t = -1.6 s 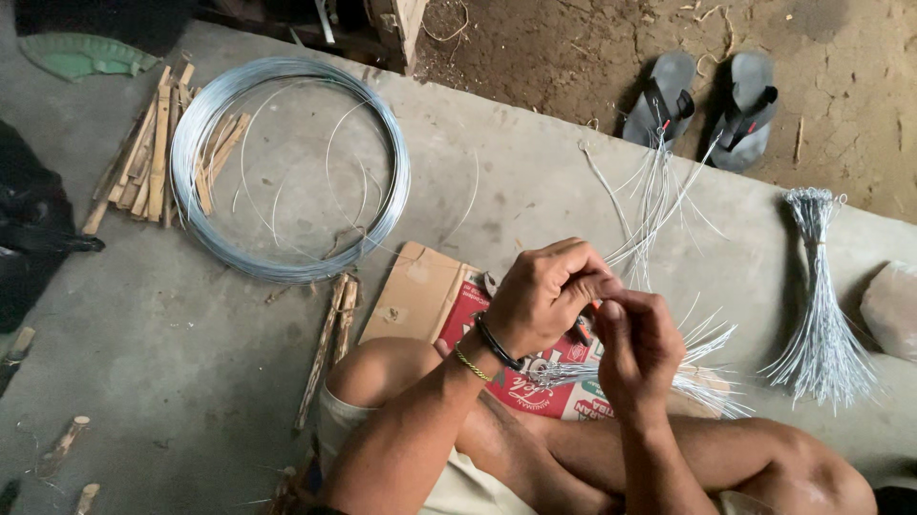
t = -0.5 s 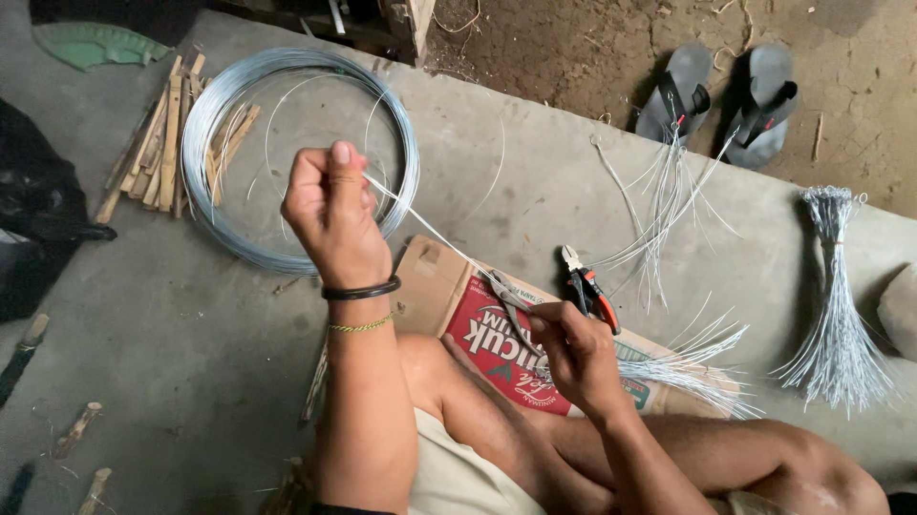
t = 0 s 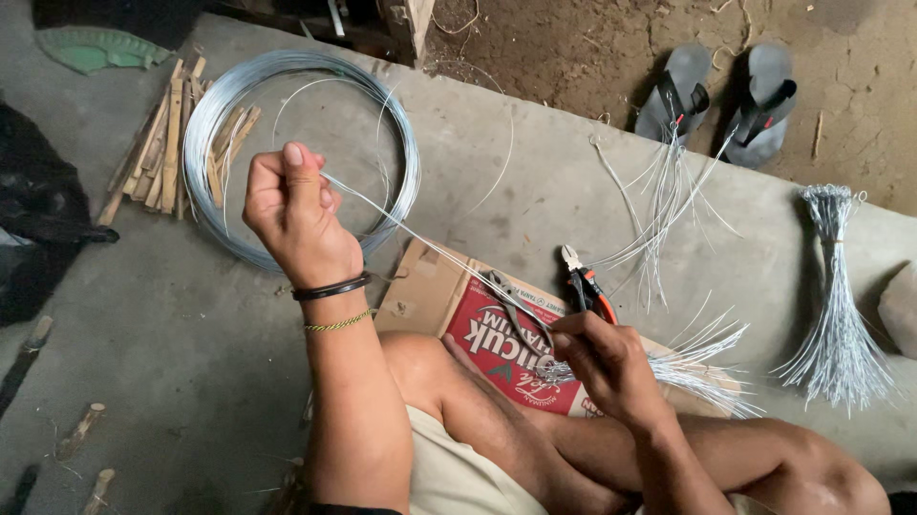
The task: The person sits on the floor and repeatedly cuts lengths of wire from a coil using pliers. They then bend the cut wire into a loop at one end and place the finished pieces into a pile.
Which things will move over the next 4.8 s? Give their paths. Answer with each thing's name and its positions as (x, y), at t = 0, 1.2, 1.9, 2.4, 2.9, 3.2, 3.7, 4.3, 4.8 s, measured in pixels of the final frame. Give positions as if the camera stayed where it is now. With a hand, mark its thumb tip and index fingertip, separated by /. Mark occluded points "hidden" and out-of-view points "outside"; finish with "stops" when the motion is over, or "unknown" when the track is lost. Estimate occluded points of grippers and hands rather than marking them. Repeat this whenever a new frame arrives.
black and orange wire cutters: (585, 286) (585, 286) (595, 300) (554, 309) (563, 308) (559, 319) (561, 325) (559, 314) (565, 312)
silver wire piece with looped end: (433, 248) (559, 280) (530, 253) (532, 259) (540, 263) (531, 242) (534, 250) (540, 266) (542, 269)
left hand: (289, 146)/(308, 172) (547, 279)/(550, 280) (530, 253)/(535, 253) (530, 259)/(536, 259) (530, 263)/(542, 262) (528, 245)/(533, 245) (528, 249)/(536, 250) (534, 267)/(542, 267) (533, 271)/(544, 270)
right hand: (560, 337)/(558, 334) (593, 276)/(617, 256) (577, 320)/(574, 311) (542, 328)/(539, 319) (549, 324)/(545, 315) (536, 339)/(537, 323) (557, 326)/(525, 310) (538, 330)/(532, 318) (540, 326)/(544, 322)

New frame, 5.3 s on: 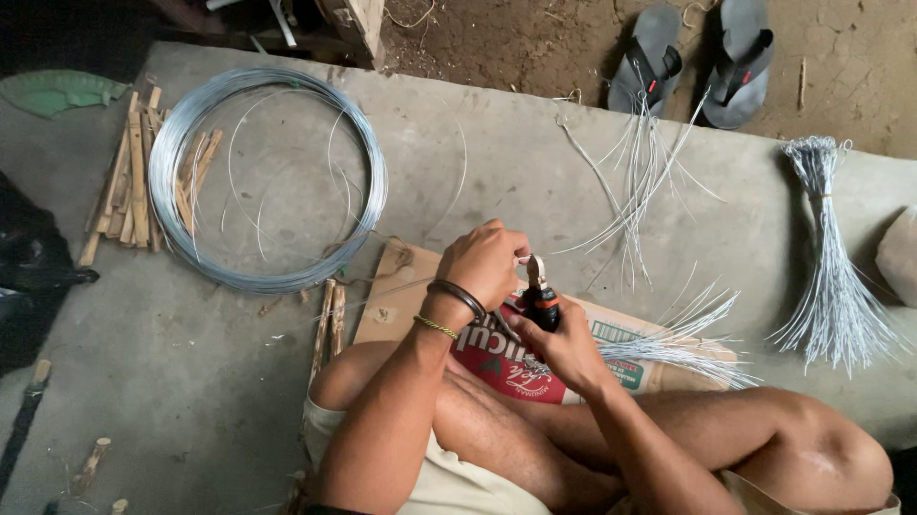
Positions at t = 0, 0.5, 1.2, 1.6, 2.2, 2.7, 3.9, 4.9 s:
black and orange wire cutters: (540, 302) (541, 305) (535, 300) (537, 297) (544, 301) (555, 287) (529, 287) (529, 287)
silver wire piece with looped end: (519, 259) (527, 269) (524, 263) (524, 261) (530, 268) (518, 265) (635, 206) hidden
left hand: (509, 262)/(521, 258) (517, 272)/(528, 266) (514, 266)/(520, 262) (514, 269)/(524, 260) (520, 276)/(532, 267) (511, 274)/(518, 265) (586, 295)/(611, 284) (348, 231)/(331, 235)
right hand: (511, 318)/(522, 316) (511, 324)/(515, 329) (511, 316)/(511, 322) (515, 306)/(515, 308) (514, 321)/(518, 325) (528, 299)/(532, 306) (632, 251)/(627, 237) (596, 278)/(597, 267)

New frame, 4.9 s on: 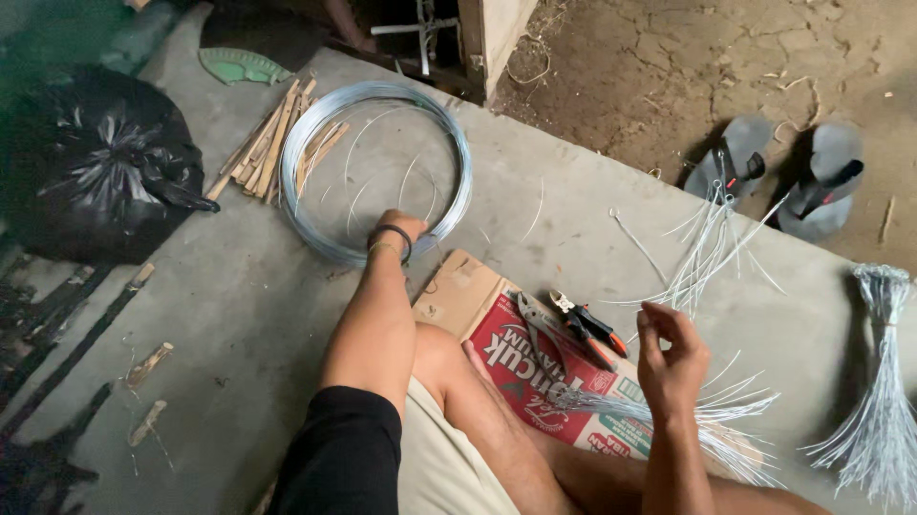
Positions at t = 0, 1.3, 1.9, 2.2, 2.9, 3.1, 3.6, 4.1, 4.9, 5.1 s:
long silver wire strand: (426, 219) (338, 141) (433, 260) (489, 275) (666, 357) (720, 383) (777, 397) (708, 343) (622, 331) (592, 343)
left hand: (426, 223)/(409, 224) (336, 154)/(337, 132) (350, 146)/(336, 110) (499, 182)/(479, 181) (618, 417)/(636, 402) (589, 406)/(606, 398) (472, 256)/(477, 255) (529, 252)/(524, 250) (552, 336)/(554, 331) (558, 342)/(557, 331)
right hand: (644, 314)/(648, 306) (548, 300)/(544, 294) (463, 211)/(466, 212) (504, 284)/(507, 283) (716, 258)/(676, 249) (874, 297)/(857, 294) outside outside (693, 322)/(680, 319) (633, 342)/(631, 352)

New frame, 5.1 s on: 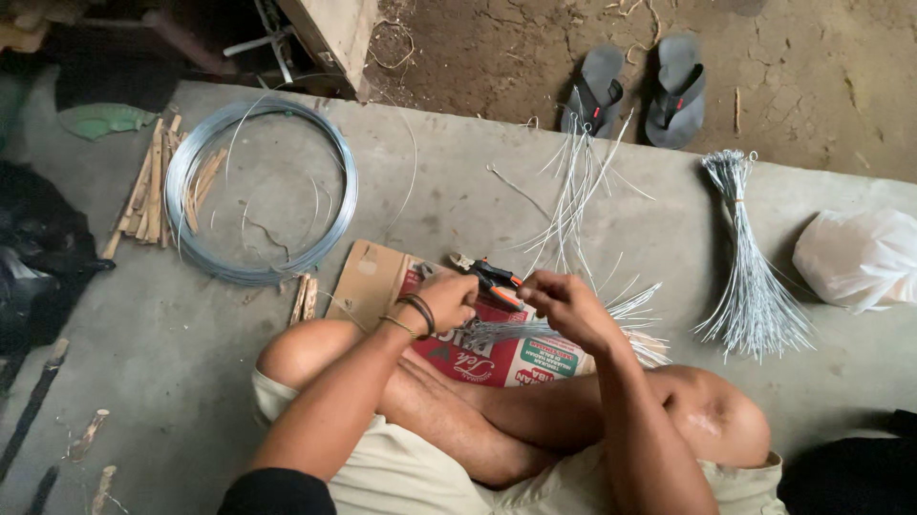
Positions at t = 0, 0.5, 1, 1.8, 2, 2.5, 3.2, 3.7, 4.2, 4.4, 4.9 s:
long silver wire strand: (494, 303) (445, 286) (307, 162) (354, 166) (484, 226) (564, 257) (560, 259) (539, 245) (550, 255) (559, 251) (548, 253)
left hand: (470, 310)/(467, 300) (413, 298)/(423, 293) (270, 175)/(261, 167) (328, 140)/(308, 108) (460, 192)/(461, 159) (540, 254)/(547, 229) (548, 273)/(551, 257) (533, 258)/(526, 245) (551, 276)/(541, 255) (560, 285)/(554, 250) (543, 263)/(545, 225)
right hand: (521, 292)/(524, 302) (509, 315)/(514, 324) (507, 328)/(510, 334) (631, 224)/(635, 224) (619, 239)/(627, 235) (592, 273)/(603, 263) (569, 267)/(574, 262) (529, 284)/(546, 241) (563, 267)/(568, 249) (571, 261)/(578, 248) (565, 262)/(565, 252)

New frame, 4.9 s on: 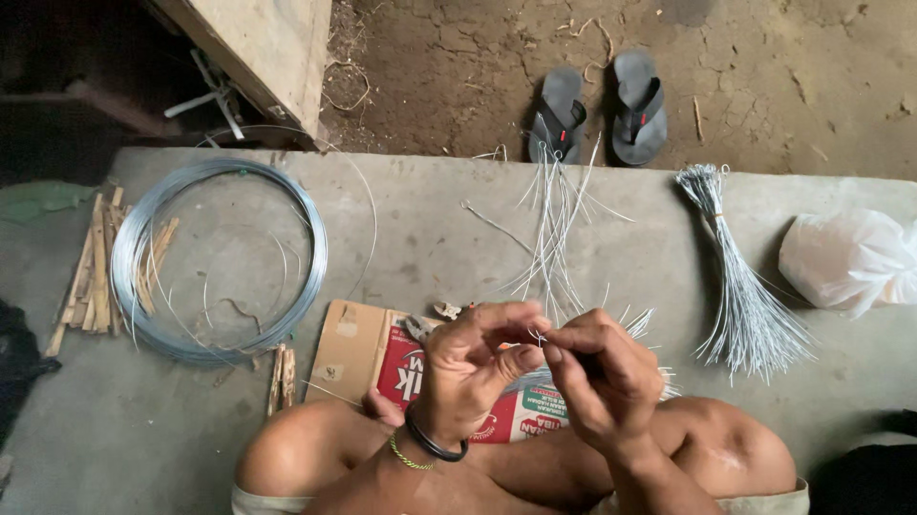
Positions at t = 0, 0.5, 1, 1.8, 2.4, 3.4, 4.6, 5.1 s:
long silver wire strand: (539, 338) (537, 339) (524, 328) (548, 376) (540, 352) (532, 339) (515, 332) (503, 324)
left hand: (536, 351)/(531, 309) (536, 355)/(518, 336) (518, 329)/(507, 316) (545, 383)/(544, 367) (544, 356)/(523, 347) (536, 349)/(526, 339) (527, 347)/(521, 336) (500, 312)/(498, 320)
right hand: (558, 343)/(556, 333) (546, 341)/(557, 330) (528, 336)/(540, 340) (560, 379)/(562, 375) (548, 360)/(561, 365) (543, 343)/(547, 341) (540, 343)/(542, 347) (503, 328)/(510, 324)

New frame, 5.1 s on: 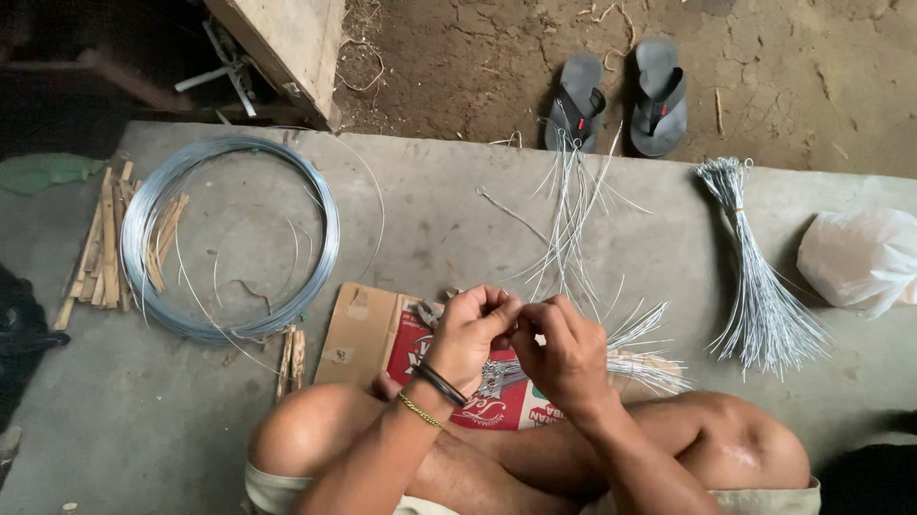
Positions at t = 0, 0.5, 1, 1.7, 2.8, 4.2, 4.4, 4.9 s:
gray metal pliers: (431, 313) (431, 313) (431, 313) (431, 313) hidden (507, 373) (511, 367) (519, 364)
long silver wire strand: (519, 312) (534, 301) (537, 308) (532, 308) (506, 328) (524, 331) (524, 332) (525, 338)
left hand: (515, 300)/(513, 308) (516, 304)/(524, 300) (533, 314)/(530, 306) (531, 303)/(531, 305) (493, 324)/(497, 329) (510, 329)/(508, 334) (511, 331)/(509, 336) (513, 339)/(512, 343)
right hand: (519, 316)/(527, 313) (551, 306)/(553, 310) (549, 318)/(550, 322) (533, 312)/(541, 314) (436, 367)/(431, 357) (517, 378)/(521, 346) (517, 374)/(523, 351) (521, 370)/(530, 349)

